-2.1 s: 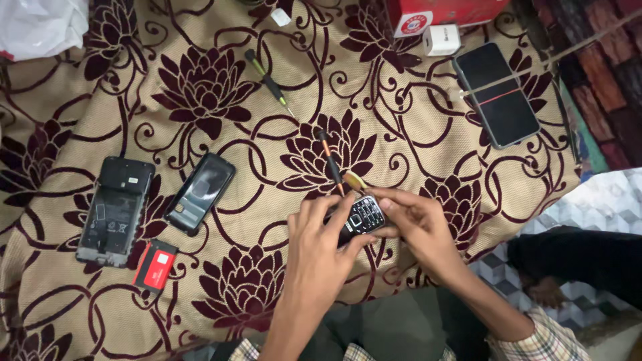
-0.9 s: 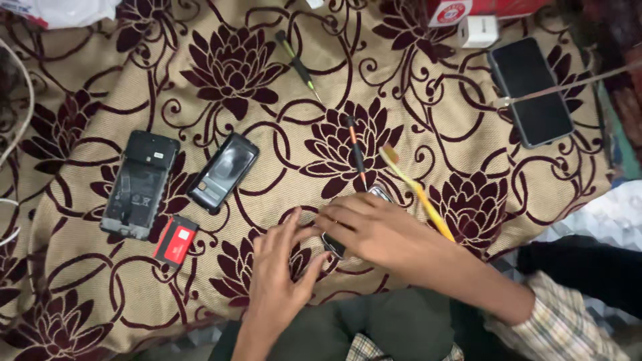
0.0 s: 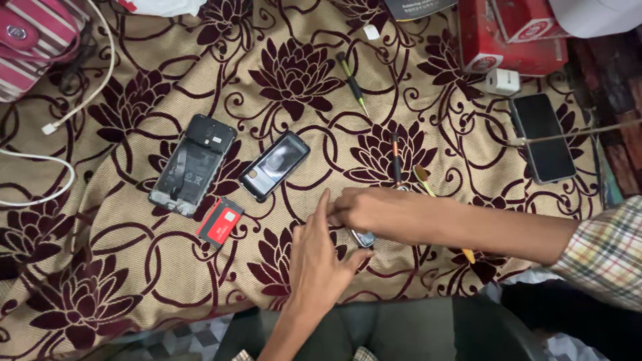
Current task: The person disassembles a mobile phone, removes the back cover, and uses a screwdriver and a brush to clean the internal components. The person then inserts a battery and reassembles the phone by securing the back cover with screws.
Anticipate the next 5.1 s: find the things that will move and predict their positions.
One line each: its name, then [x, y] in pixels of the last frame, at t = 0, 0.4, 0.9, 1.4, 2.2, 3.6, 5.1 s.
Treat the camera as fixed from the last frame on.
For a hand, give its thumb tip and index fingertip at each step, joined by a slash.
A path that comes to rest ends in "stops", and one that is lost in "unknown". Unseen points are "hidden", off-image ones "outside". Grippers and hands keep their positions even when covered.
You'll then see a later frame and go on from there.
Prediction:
black keypad phone body: [359, 231] [357, 234] [356, 241] [350, 241] [347, 236] [357, 230] [359, 226]
left hand: [373, 256]/[320, 190] [371, 261]/[319, 192] [359, 231]/[348, 221] [356, 227]/[344, 217] [355, 229]/[343, 208] [368, 240]/[321, 192] [363, 245]/[348, 207]
right hand: [368, 226]/[331, 218] [367, 232]/[345, 227] [359, 229]/[334, 216] [352, 224]/[328, 210] [355, 216]/[337, 207] [398, 232]/[391, 218] [389, 246]/[386, 210]

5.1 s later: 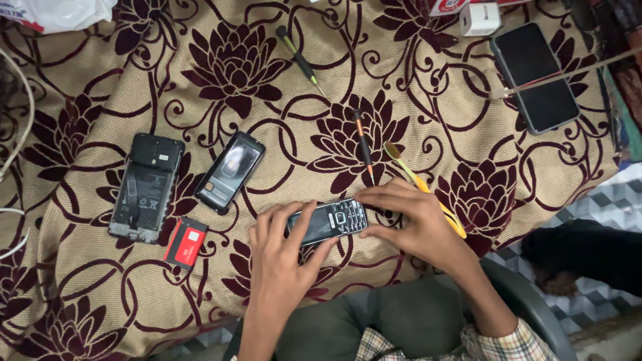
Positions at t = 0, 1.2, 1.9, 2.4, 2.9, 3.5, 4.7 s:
black keypad phone body: [327, 222] [335, 219] [334, 229] [346, 234] [358, 246] [342, 238] [366, 254]
left hand: [334, 241]/[312, 203] [332, 243]/[325, 202] [332, 250]/[333, 219] [343, 257]/[334, 221] [352, 274]/[350, 249] [313, 247]/[307, 235] [353, 261]/[361, 246]
right hand: [363, 238]/[356, 199] [368, 238]/[353, 193] [357, 213]/[350, 211] [377, 236]/[367, 212] [376, 268]/[367, 246] [373, 246]/[364, 220] [385, 263]/[381, 239]

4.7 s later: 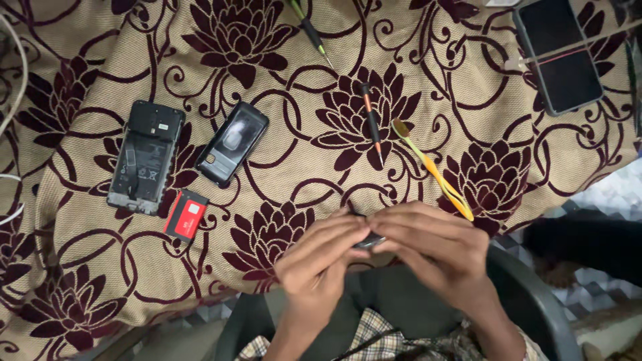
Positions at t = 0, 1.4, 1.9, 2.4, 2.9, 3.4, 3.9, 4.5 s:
black keypad phone body: [365, 235] [352, 221] [346, 222] [356, 210] [356, 207] [343, 208] [339, 212] [339, 212]
orange and black screwdriver: [372, 121] [372, 121] [372, 121] [372, 121] [364, 109] [359, 119] [355, 174] [357, 177]
left hand: [352, 241]/[360, 227] [324, 225]/[331, 214] [337, 229]/[343, 218] [348, 240]/[328, 197] [344, 236]/[323, 205] [339, 236]/[312, 208] [342, 232]/[310, 198] [343, 231]/[311, 194]
right hand: [384, 245]/[381, 220] [372, 223]/[368, 210] [360, 224]/[354, 212] [370, 228]/[368, 192] [358, 129]/[380, 103] [361, 139]/[381, 112] [362, 183]/[367, 158] [364, 187]/[368, 164]

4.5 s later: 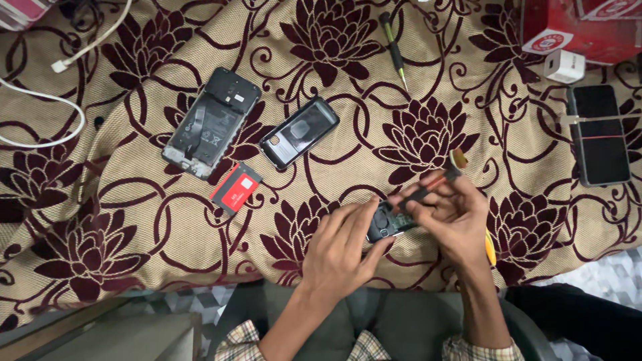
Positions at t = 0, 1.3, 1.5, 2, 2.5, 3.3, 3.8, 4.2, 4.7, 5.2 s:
black keypad phone body: [393, 220] [396, 219] [395, 219] [395, 219] [397, 218] [398, 215] [405, 210] [402, 206] [403, 212] [404, 212]
orange and black screwdriver: [422, 191] [419, 187] [421, 186] [420, 188] [423, 186] [433, 190] [507, 161] [493, 159] [432, 234] [429, 246]
left hand: [390, 239]/[373, 197] [390, 237]/[372, 196] [392, 237]/[372, 197] [393, 238]/[374, 197] [393, 238]/[373, 198] [393, 239]/[374, 199] [393, 240]/[382, 217] [392, 237]/[375, 204] [392, 240]/[371, 198] [393, 239]/[371, 197]
right hand: [412, 204]/[422, 182] [406, 204]/[414, 182] [410, 202]/[417, 179] [408, 204]/[413, 183] [409, 204]/[416, 183] [418, 205]/[428, 183] [493, 161]/[506, 144] [488, 182]/[502, 157] [420, 239]/[436, 225] [418, 247]/[437, 238]

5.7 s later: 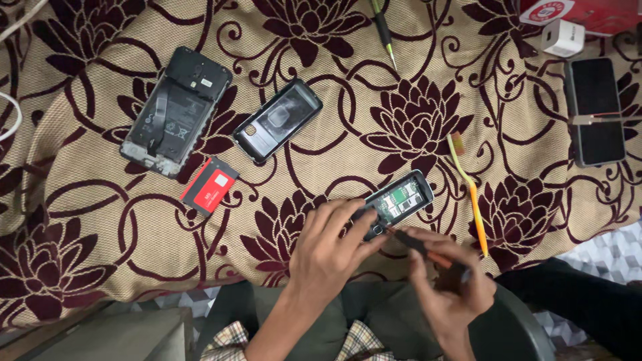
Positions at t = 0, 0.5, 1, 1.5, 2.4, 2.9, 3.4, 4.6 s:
orange and black screwdriver: [427, 251] [433, 238] [433, 238] [419, 237] [424, 236] [419, 242] [426, 239] [475, 143]
yellow toothbrush: [473, 193] [473, 193] [473, 193] [473, 193] [473, 193] [473, 193] [473, 193] [436, 244]
left hand: [382, 238]/[369, 209] [386, 237]/[368, 207] [388, 238]/[369, 203] [387, 239]/[367, 200] [386, 239]/[368, 199] [387, 238]/[367, 198] [387, 238]/[369, 199] [382, 233]/[357, 192]
right hand: [413, 250]/[433, 244] [418, 242]/[434, 229] [420, 240]/[434, 229] [406, 241]/[419, 226] [413, 238]/[429, 231] [406, 240]/[421, 230] [414, 238]/[430, 231] [446, 266]/[440, 243]

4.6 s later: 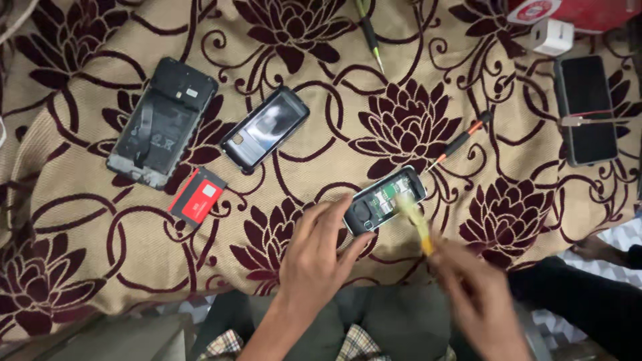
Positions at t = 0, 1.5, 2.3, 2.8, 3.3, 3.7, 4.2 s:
yellow toothbrush: [428, 247] [403, 254] [425, 193] [425, 177] [424, 209] [438, 205] [417, 244]
left hand: [372, 237]/[346, 197] [371, 237]/[343, 182] [370, 239]/[335, 181] [369, 237]/[337, 182] [368, 235]/[344, 185] [371, 238]/[348, 195] [369, 243]/[354, 191]
right hand: [439, 268]/[433, 245] [405, 264]/[399, 246] [435, 205]/[415, 194] [439, 199]/[412, 183] [444, 220]/[414, 209] [451, 221]/[429, 211] [433, 253]/[414, 234]

